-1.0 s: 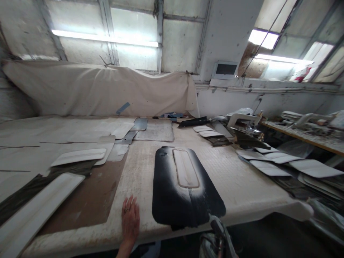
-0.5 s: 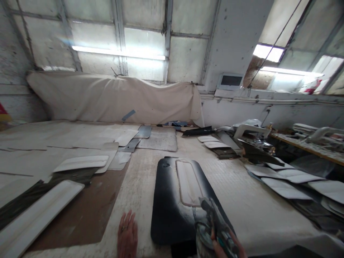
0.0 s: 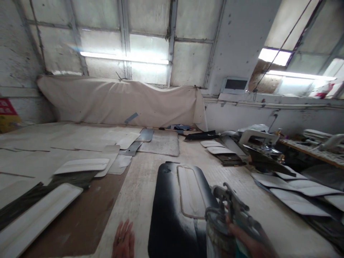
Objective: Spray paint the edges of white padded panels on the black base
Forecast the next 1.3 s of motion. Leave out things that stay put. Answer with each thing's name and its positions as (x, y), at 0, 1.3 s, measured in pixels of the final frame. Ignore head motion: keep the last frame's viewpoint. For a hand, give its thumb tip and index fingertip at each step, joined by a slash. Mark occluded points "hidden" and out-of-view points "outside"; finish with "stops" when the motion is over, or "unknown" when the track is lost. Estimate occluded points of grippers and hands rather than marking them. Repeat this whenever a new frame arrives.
metal spray gun with teal handle: (227, 222) (205, 213)
right hand: (230, 223)/(229, 218) (205, 202)/(205, 203)

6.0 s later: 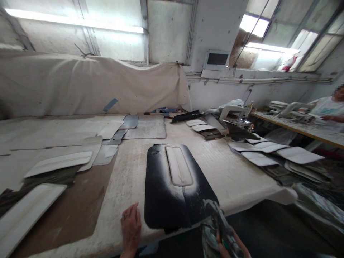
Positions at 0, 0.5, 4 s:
metal spray gun with teal handle: hidden (215, 200) (179, 165)

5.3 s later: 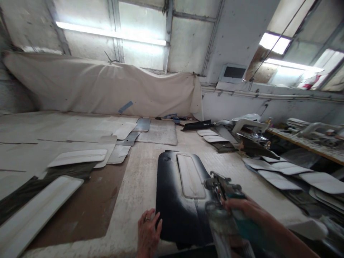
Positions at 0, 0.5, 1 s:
metal spray gun with teal handle: (226, 208) (223, 185) (233, 203)
right hand: (225, 195)/(226, 203) (218, 171)/(220, 175) (232, 191)/(234, 198)

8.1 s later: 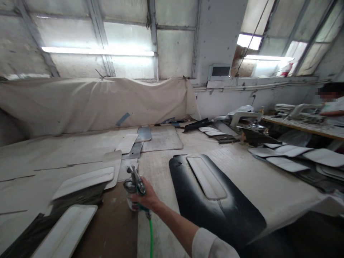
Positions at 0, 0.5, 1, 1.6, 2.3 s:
black base sheet: (214, 203) (214, 203) (214, 203) (221, 201) (217, 200)
right hand: (131, 198)/(133, 183) (137, 202)/(142, 178) (216, 208)/(211, 200) (265, 213)/(254, 203) (261, 215)/(249, 203)

